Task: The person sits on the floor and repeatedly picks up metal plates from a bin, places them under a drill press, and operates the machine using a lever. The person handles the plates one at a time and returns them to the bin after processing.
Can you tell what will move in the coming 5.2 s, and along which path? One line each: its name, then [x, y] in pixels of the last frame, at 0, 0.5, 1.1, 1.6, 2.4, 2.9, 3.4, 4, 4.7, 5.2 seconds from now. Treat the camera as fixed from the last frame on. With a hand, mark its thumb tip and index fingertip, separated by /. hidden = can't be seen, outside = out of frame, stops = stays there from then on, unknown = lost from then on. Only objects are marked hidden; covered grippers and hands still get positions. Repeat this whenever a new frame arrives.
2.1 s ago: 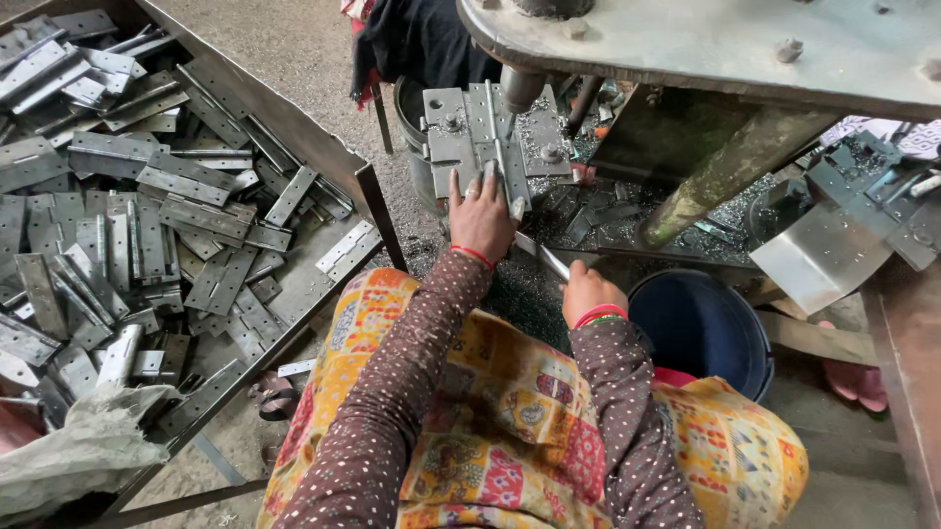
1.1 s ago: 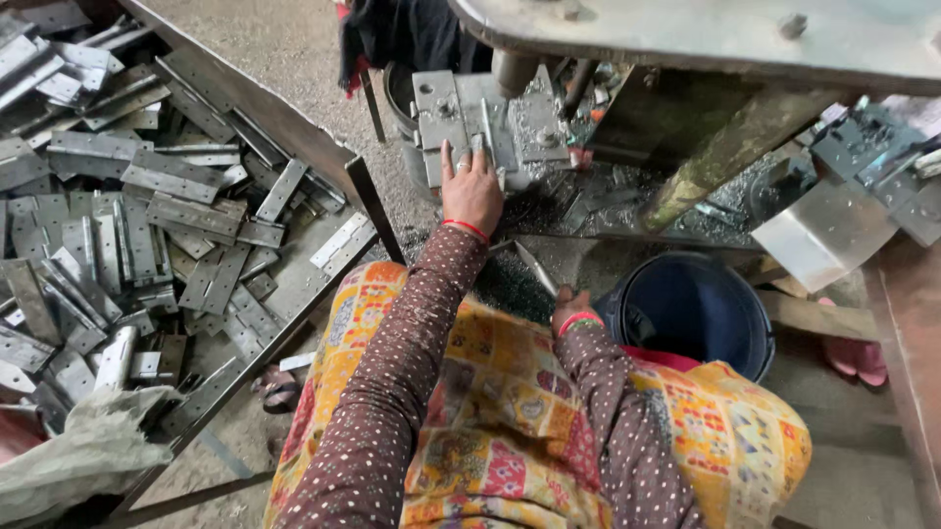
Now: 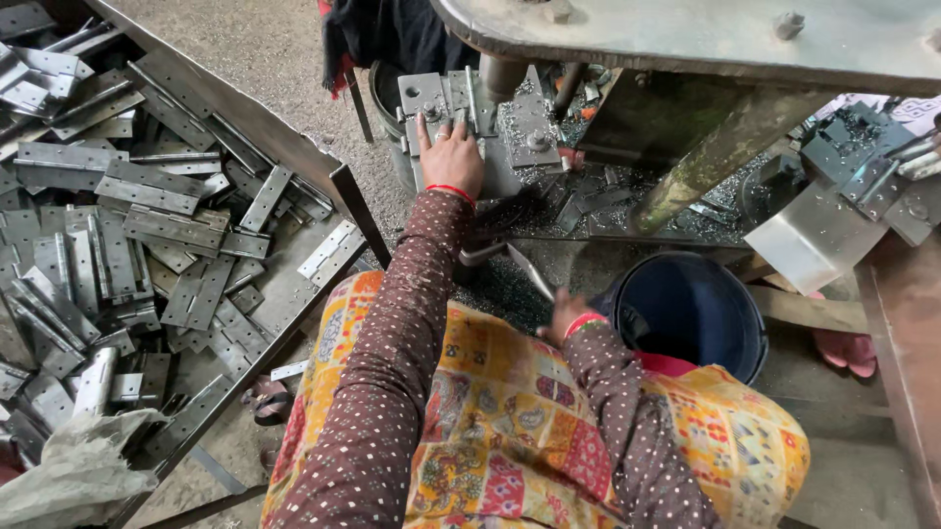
metal drill press lever: [531, 273] [540, 258] [538, 263] [539, 266] [537, 258] [528, 268] [529, 277] [523, 282] [547, 255] [550, 255]
steel hinge plate: [470, 100] [472, 123] [476, 130] [460, 161] [473, 145] [472, 132] [476, 121] [461, 108] [473, 91] [473, 91]
steel hinge plate: [265, 198] [265, 198] [265, 198] [265, 198] [265, 198] [265, 198] [265, 198] [265, 198] [256, 179] [228, 182]
left hand: [469, 144]/[468, 143] [478, 172]/[479, 157] [474, 157]/[480, 141] [465, 190]/[446, 159] [475, 179]/[469, 157] [473, 174]/[470, 151] [472, 173]/[472, 161] [474, 158]/[471, 155] [281, 191]/[248, 173] [255, 191]/[243, 177]
right hand: [542, 324]/[565, 291] [545, 295]/[570, 279] [548, 296]/[570, 275] [544, 298]/[568, 281] [544, 302]/[567, 280] [537, 325]/[559, 291] [536, 335]/[556, 301] [536, 334]/[556, 300] [560, 286]/[578, 274] [564, 283]/[583, 275]

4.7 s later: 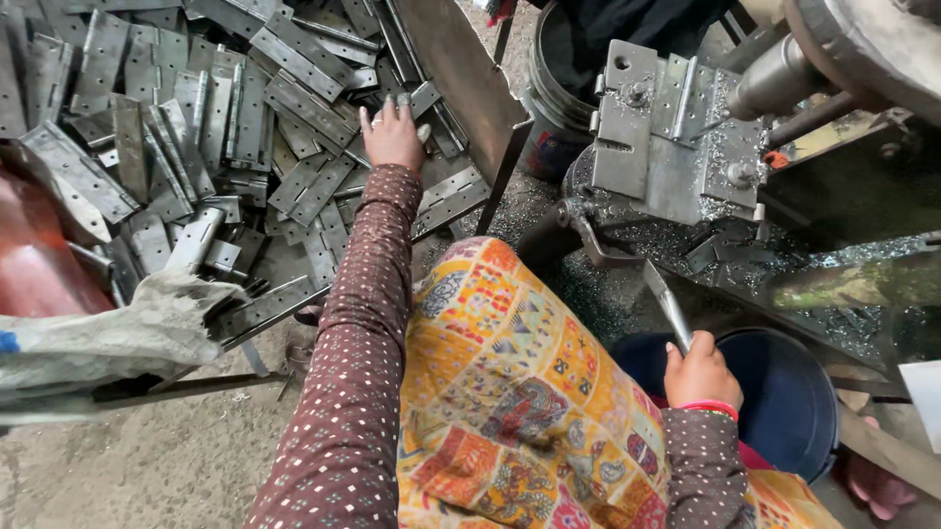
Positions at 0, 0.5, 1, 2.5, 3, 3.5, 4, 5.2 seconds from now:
metal drill press lever: [670, 309] [673, 310] [673, 309] [666, 321] [674, 316] [637, 315] stops
steel hinge plate: [413, 106] [376, 94] [401, 130] [634, 130] [701, 224] [695, 196] [684, 176] [694, 122]
left hand: [425, 126]/[402, 95] [394, 113]/[388, 94] [408, 137]/[399, 126] [602, 166]/[599, 145] [652, 254]/[665, 212] [662, 224]/[658, 202] [653, 207]/[648, 192] [652, 164]/[648, 165]
right hand: [671, 346]/[698, 344] [678, 346]/[702, 348] [674, 346]/[698, 344] [666, 354]/[688, 355] [673, 346]/[698, 343] [646, 361]/[658, 347] [639, 358]/[660, 355] [622, 375]/[658, 357]

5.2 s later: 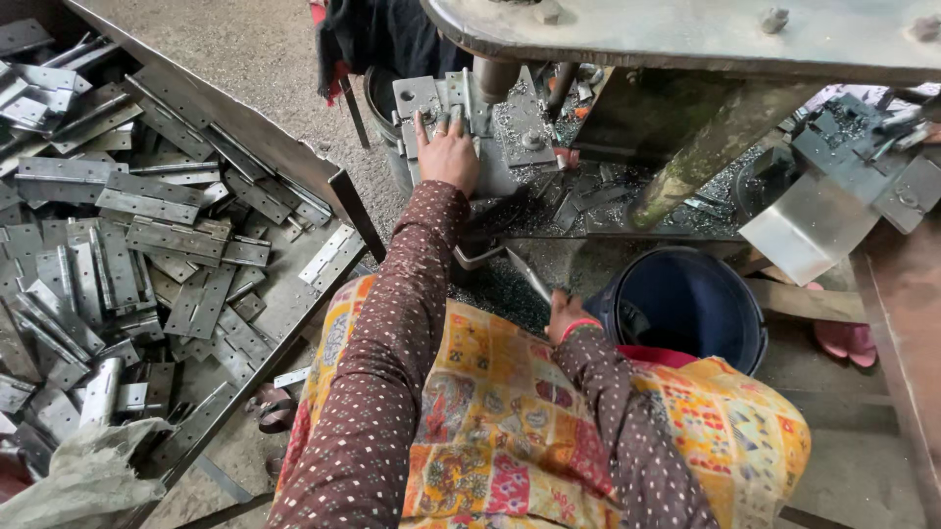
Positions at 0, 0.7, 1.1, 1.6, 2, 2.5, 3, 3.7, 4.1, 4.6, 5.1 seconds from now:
metal drill press lever: [529, 276] [534, 259] [537, 261] [534, 266] [526, 279] [526, 274] [568, 227] stops
steel hinge plate: [466, 103] [497, 191] [464, 153] [481, 177] [479, 161] [466, 140] [475, 148] hidden hidden hidden hidden
left hand: [465, 147]/[467, 149] [493, 223]/[495, 205] [495, 183]/[482, 169] [485, 210]/[474, 176] [491, 198]/[473, 161] [470, 169]/[468, 157] [498, 209]/[494, 205] [484, 257]/[484, 253] [458, 239]/[455, 222] [473, 247]/[474, 225] [453, 221]/[448, 203]
right hand: [539, 328]/[562, 299] [549, 294]/[567, 278] [547, 293]/[566, 277] [545, 299]/[562, 282] [541, 320]/[553, 297] [547, 303]/[560, 288] [528, 303]/[540, 270] [477, 361]/[493, 348] [463, 390]/[473, 375] [455, 389]/[470, 372] [467, 407]/[464, 398]

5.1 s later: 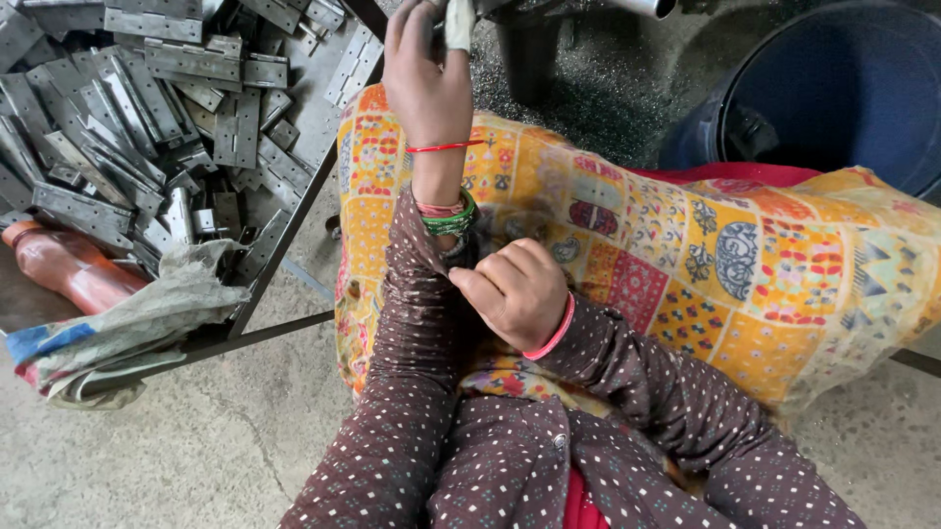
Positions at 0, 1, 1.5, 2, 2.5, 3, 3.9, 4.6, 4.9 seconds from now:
metal drill press lever: [644, 4] [644, 4] [644, 4] [644, 4] [574, 34] [593, 85] [567, 77] [573, 73] [576, 81]
steel hinge plate: [237, 128] [237, 128] [237, 128] [237, 128] [237, 128] [237, 128] [237, 128] [253, 169] [287, 172]
left hand: [450, 34]/[437, 4] [550, 56]/[526, 14] [543, 96]/[559, 39] outside outside outside [294, 100]/[277, 92] [274, 183]/[257, 185] [288, 186]/[273, 182]
right hand: [465, 282]/[456, 274] [468, 260]/[488, 191] [480, 237]/[478, 195] [493, 235]/[492, 218] [625, 64]/[644, 24] [624, 141]/[646, 119] [598, 110]/[618, 94] [606, 108]/[620, 84] [607, 119]/[621, 87]

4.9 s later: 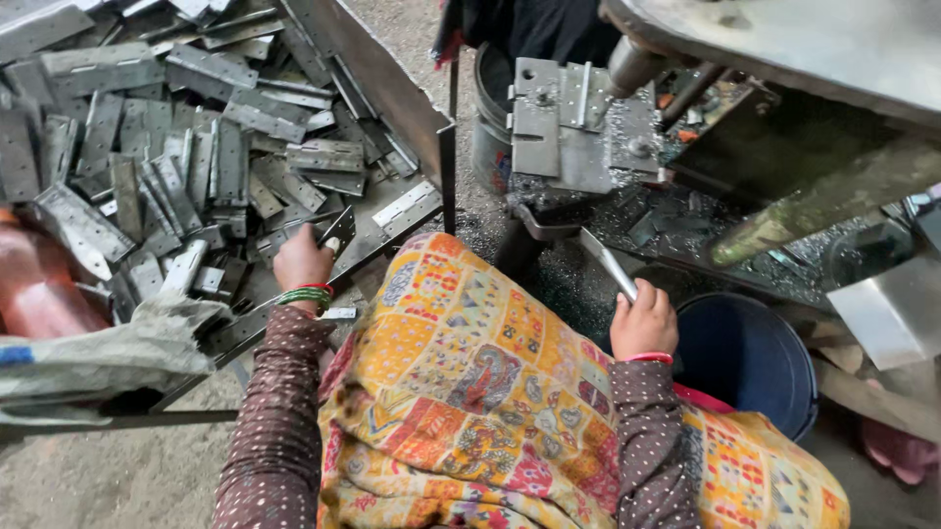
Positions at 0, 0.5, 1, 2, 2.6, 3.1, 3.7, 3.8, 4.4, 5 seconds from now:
metal drill press lever: [610, 266] [627, 278] [636, 279] [602, 292] [601, 299] [602, 289] [645, 268] [649, 267] [657, 274] [640, 273]
steel hinge plate: [584, 97] [584, 97] [584, 97] [582, 74] hidden hidden hidden hidden hidden hidden
steel hinge plate: [335, 235] [556, 158] [592, 160] [584, 134] [589, 128] [587, 101] [592, 161] [605, 182] [585, 149] [591, 153]
left hand: [327, 246]/[314, 237] [574, 184]/[572, 170] [584, 198]/[577, 177] [571, 168]/[566, 152] [575, 166]/[571, 157] [570, 137]/[567, 142] [581, 209]/[579, 191] [584, 214]/[589, 194] [568, 160]/[581, 131] [588, 191]/[577, 163]
right hand: [620, 298]/[637, 282] [620, 308]/[642, 289] [624, 308]/[642, 290] [585, 348]/[616, 327] [583, 352]/[619, 331] [588, 343]/[625, 325] [628, 289]/[647, 275] [628, 292]/[647, 277] [631, 291]/[650, 276] [627, 299]/[645, 283]

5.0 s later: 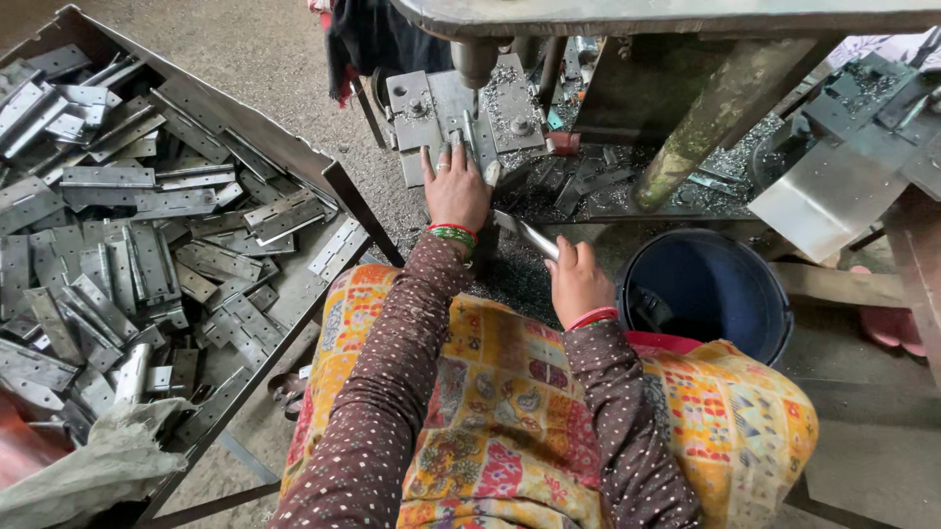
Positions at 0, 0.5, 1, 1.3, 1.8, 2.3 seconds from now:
metal drill press lever: [535, 240] [534, 260] [531, 260] [530, 252] [532, 245] [529, 257]
steel hinge plate: [469, 143] [466, 150] [462, 135] [459, 133] [458, 124] [454, 112]
left hand: [485, 178]/[468, 155] [466, 181]/[459, 156] [468, 171]/[460, 157] [466, 168]/[459, 160] [464, 159]/[460, 157] [458, 151]/[456, 146]
right hand: [552, 266]/[564, 245] [566, 291]/[576, 286] [553, 308]/[574, 289] [551, 296]/[570, 286] [548, 291]/[571, 270] [546, 308]/[571, 279]

